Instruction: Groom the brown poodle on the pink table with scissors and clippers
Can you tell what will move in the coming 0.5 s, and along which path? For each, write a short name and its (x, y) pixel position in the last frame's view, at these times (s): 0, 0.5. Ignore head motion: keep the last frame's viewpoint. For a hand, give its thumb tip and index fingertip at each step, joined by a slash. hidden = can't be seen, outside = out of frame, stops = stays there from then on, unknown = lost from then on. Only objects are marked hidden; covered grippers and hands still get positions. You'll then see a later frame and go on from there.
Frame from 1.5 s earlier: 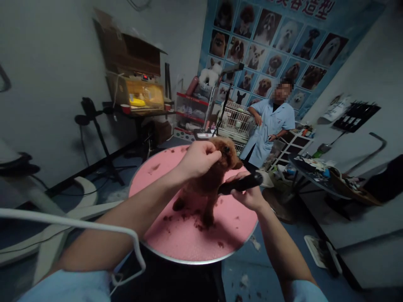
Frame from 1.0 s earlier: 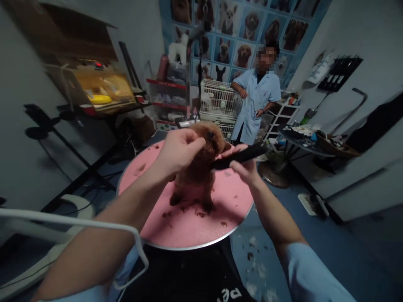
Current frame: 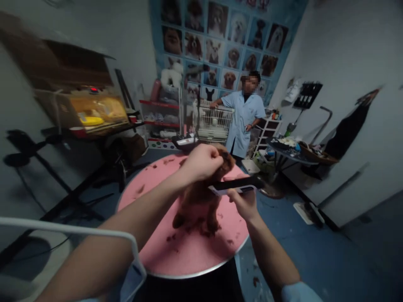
brown poodle: (200, 193) (190, 199)
black and white hair clipper: (236, 185) (218, 177)
left hand: (220, 158)/(217, 164) (229, 161)/(227, 163)
right hand: (223, 186)/(228, 177) (203, 184)/(211, 180)

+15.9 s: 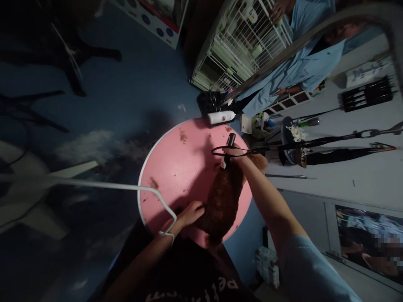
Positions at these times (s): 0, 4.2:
left hand: (203, 208)/(203, 213) (202, 227)/(202, 220)

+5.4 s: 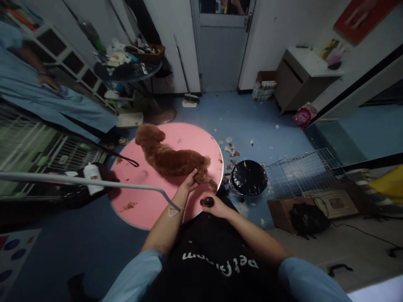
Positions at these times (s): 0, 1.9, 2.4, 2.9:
brown poodle: (171, 159) hidden (156, 162) (156, 162)
black and white hair clipper: (208, 202) (233, 178) (223, 142) (207, 170)
right hand: (204, 208)/(203, 202) (228, 170)/(228, 178) (216, 140)/(220, 142) (216, 174)/(213, 176)

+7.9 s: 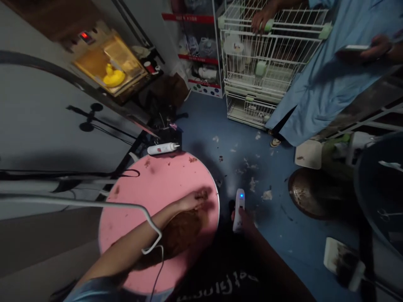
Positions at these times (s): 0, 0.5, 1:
brown poodle: (173, 235) (162, 231) (138, 242)
black and white hair clipper: (239, 210) (231, 189) (223, 190)
right hand: (238, 205)/(235, 209) (231, 186)/(226, 190) (222, 192)/(221, 188)

